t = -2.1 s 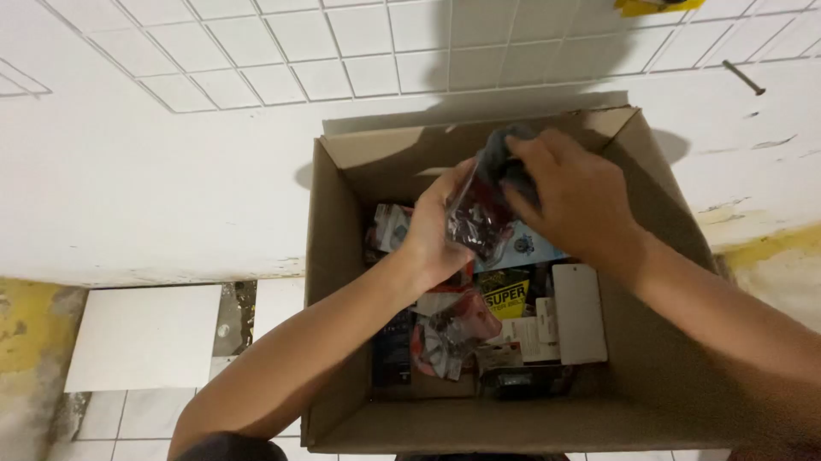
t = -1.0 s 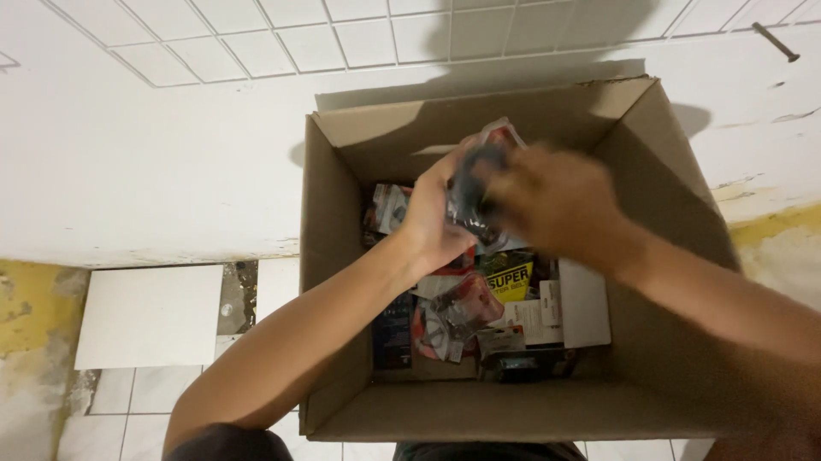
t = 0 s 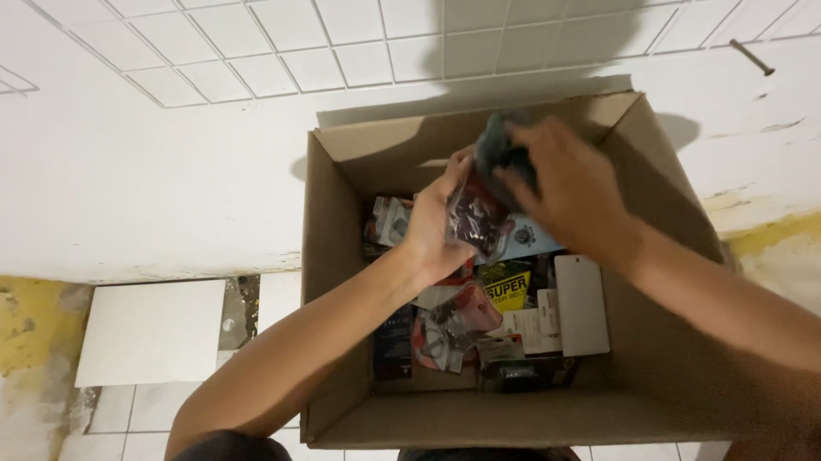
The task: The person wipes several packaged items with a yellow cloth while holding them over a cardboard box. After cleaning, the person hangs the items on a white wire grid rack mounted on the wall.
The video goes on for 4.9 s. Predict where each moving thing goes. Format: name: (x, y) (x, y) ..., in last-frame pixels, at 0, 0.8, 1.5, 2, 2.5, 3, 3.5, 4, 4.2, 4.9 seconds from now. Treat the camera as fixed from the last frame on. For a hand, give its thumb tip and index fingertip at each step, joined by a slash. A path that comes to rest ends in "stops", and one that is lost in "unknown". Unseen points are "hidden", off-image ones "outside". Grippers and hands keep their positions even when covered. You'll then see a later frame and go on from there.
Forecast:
red blister pack of rollers: (477, 209) (469, 199) (468, 178) (469, 170) (479, 201) (477, 150) (475, 146) (478, 161) (483, 166) (488, 156)
gray and yellow cloth: (507, 156) (496, 159) (472, 230) (477, 186) (503, 154) (472, 208) (538, 164) (499, 150) (516, 141) (500, 147)
left hand: (465, 156)/(490, 152) (460, 146)/(484, 145) (446, 146)/(464, 139) (446, 146)/(467, 146) (470, 150)/(498, 160) (447, 154)/(474, 151) (466, 121)/(441, 131) (501, 184)/(472, 122) (519, 192)/(499, 130) (523, 205)/(500, 162)
right hand: (503, 176)/(510, 135) (501, 179)/(508, 137) (479, 253)/(476, 219) (492, 213)/(489, 170) (506, 163)/(498, 118) (451, 252)/(463, 174) (504, 163)/(529, 110) (491, 192)/(497, 151) (525, 166)/(503, 153) (504, 171)/(484, 182)

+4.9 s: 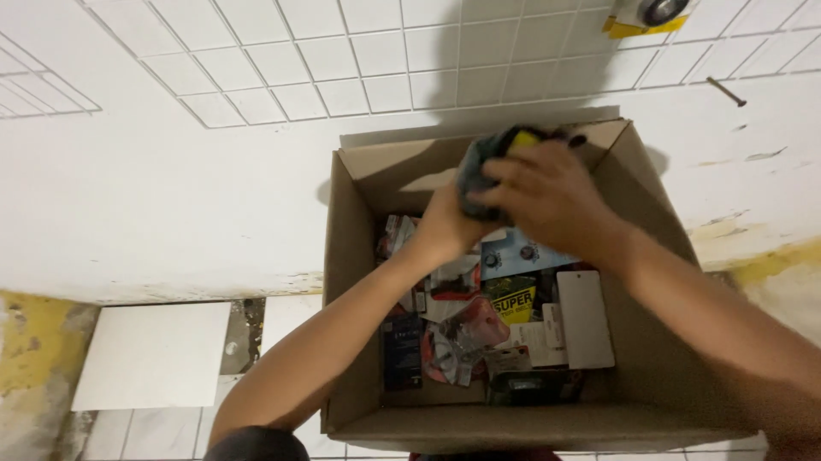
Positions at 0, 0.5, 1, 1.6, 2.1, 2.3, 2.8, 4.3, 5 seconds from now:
red blister pack of rollers: (487, 177) (490, 171) (465, 130) (474, 148) (483, 192) (494, 170) (479, 172) (511, 183) (505, 169)
gray and yellow cloth: (498, 169) (528, 134) (500, 181) (502, 165) (504, 159) (533, 140) (527, 156) (554, 129) (561, 117)
left hand: (519, 221)/(498, 184) (518, 202)/(498, 148) (447, 122)/(418, 105) (455, 160)/(490, 159) (465, 134)/(466, 116) (452, 134)/(492, 112) (448, 144)/(464, 115) (503, 149)/(508, 127) (465, 141)/(484, 118)
right hand: (501, 190)/(483, 200) (543, 149)/(522, 148) (506, 196)/(485, 185) (473, 209)/(467, 169) (496, 187)/(485, 168) (527, 156)/(521, 128) (512, 174)/(512, 145) (524, 147)/(539, 126) (534, 123)/(541, 94)

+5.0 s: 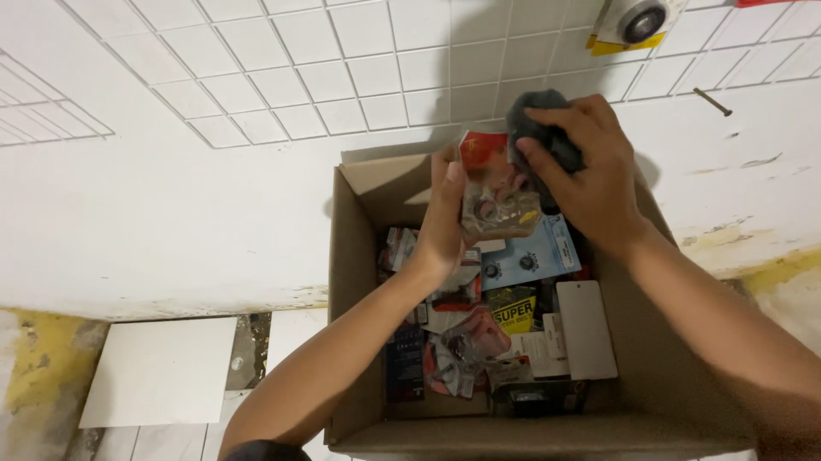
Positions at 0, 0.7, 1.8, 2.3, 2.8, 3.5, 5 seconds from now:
red blister pack of rollers: (495, 186) (455, 167) (443, 158) (453, 159) (495, 134) hidden hidden
gray and yellow cloth: (541, 138) (510, 189) (509, 210) (508, 269) stops
left hand: (455, 162)/(474, 138) (424, 154)/(453, 144) (420, 151)/(422, 132) (423, 146)/(431, 140) (474, 145)/(481, 109) unknown
right hand: (521, 142)/(527, 115) (501, 186)/(499, 163) (500, 185)/(499, 167) (491, 220)/(492, 206) (523, 166)/(568, 92) unknown

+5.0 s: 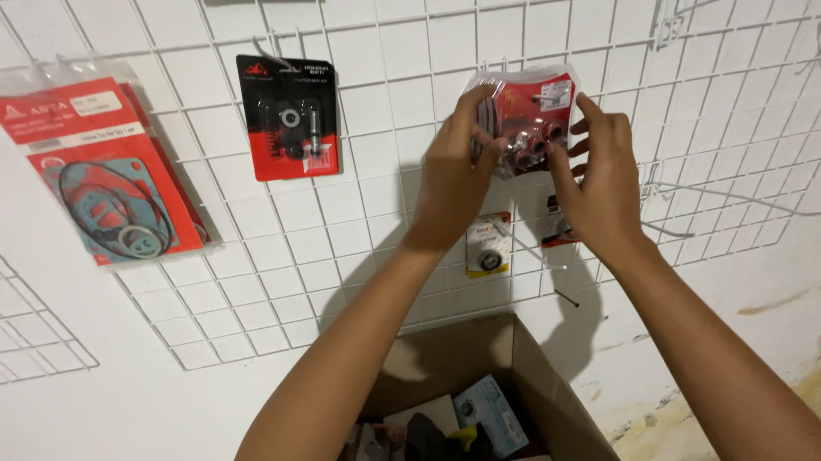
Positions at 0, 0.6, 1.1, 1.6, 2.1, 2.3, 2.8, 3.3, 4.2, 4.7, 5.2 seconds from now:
red blister pack of rollers: (526, 122) (500, 171) hidden hidden hidden hidden hidden hidden hidden hidden hidden
gray and yellow cloth: (446, 441) (446, 441) outside outside outside outside (466, 387) (420, 378) (424, 380) (434, 391) (418, 403)
white and yellow bearing package: outside outside outside outside outside outside (413, 421) (394, 408) (419, 408) (416, 415) (415, 398)
left hand: (512, 137)/(499, 86) (467, 284)/(441, 227) (418, 450)/(412, 424) outside outside outside (413, 390)/(414, 387) (372, 355)/(397, 357) (392, 341)/(433, 348) (398, 339)/(434, 356) (400, 344)/(431, 362)
right hand: (553, 144)/(582, 99) (568, 259)/(579, 210) outside outside outside outside/(435, 449) (476, 377)/(454, 345) (437, 358)/(409, 330) (427, 379)/(402, 358) (417, 385)/(404, 361) (414, 450)/(397, 419)

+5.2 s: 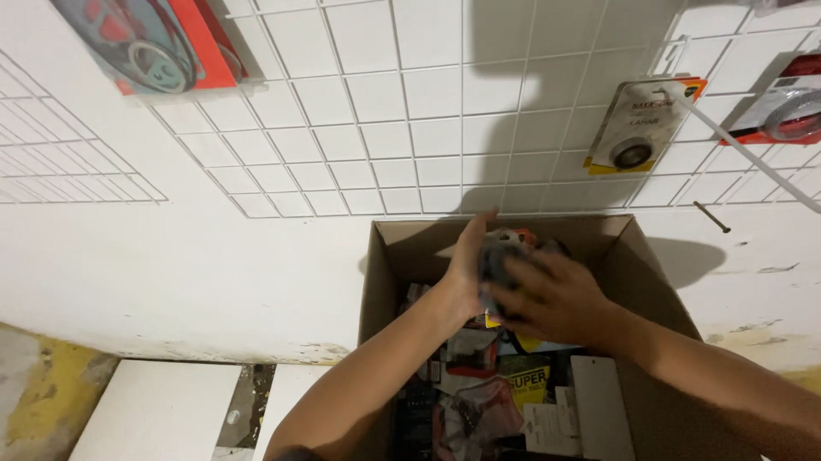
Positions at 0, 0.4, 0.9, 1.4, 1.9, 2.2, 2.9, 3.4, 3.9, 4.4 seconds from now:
gray and yellow cloth: (511, 279) (489, 288) (485, 295) (493, 291) (525, 246) (503, 275) (505, 280) (500, 274) (513, 274) (487, 316)
white and yellow bearing package: (503, 271) (475, 301) (478, 264) (490, 265) (494, 278) (488, 283) (490, 271) (481, 287) (482, 279) (462, 269)
left hand: (492, 207)/(525, 236) (468, 228)/(494, 253) (464, 212)/(493, 237) (477, 208)/(507, 239) (477, 208)/(514, 226) (481, 207)/(511, 235) (481, 202)/(511, 238) (473, 212)/(506, 238) (473, 219)/(496, 232) (441, 233)/(458, 240)
right hand: (491, 321)/(482, 290) (493, 283)/(469, 275) (487, 327)/(468, 325) (495, 330)/(484, 329) (540, 251)/(510, 233) (511, 286)/(490, 282) (495, 310)/(481, 306) (507, 289)/(491, 285) (515, 278)/(501, 249) (485, 343)/(467, 346)

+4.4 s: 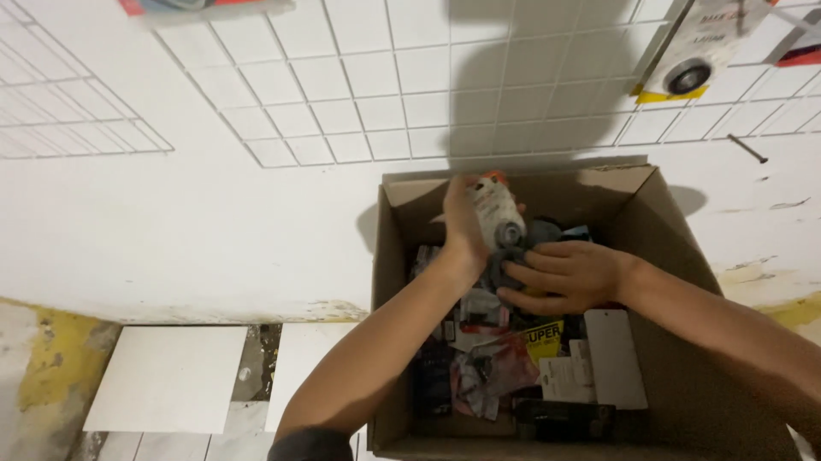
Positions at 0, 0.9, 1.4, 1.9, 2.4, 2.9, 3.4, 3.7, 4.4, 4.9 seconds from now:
gray and yellow cloth: (523, 262) (510, 255) (521, 231) (524, 238) (523, 237) (532, 238) (547, 244) (521, 277) (559, 212) (514, 233)
white and yellow bearing package: (496, 215) (502, 214) (496, 243) (506, 259) (502, 252) (505, 254) (488, 207) (493, 209) (486, 208) (493, 233)
left hand: (474, 177)/(492, 185) (490, 173)/(515, 176) (501, 181)/(521, 189) (515, 195)/(527, 210) (516, 189)/(527, 203) (516, 195)/(526, 203) (468, 158)/(487, 154) (472, 164)/(493, 160) (459, 160)/(484, 158) (485, 164)/(511, 190)
right hand: (520, 290)/(503, 293) (519, 275)/(492, 256) (519, 225)/(509, 193) (517, 254)/(514, 244) (526, 258)/(519, 234) (530, 254)/(523, 229) (541, 289)/(524, 270) (514, 331)/(502, 314) (564, 224)/(550, 201) (524, 258)/(498, 244)

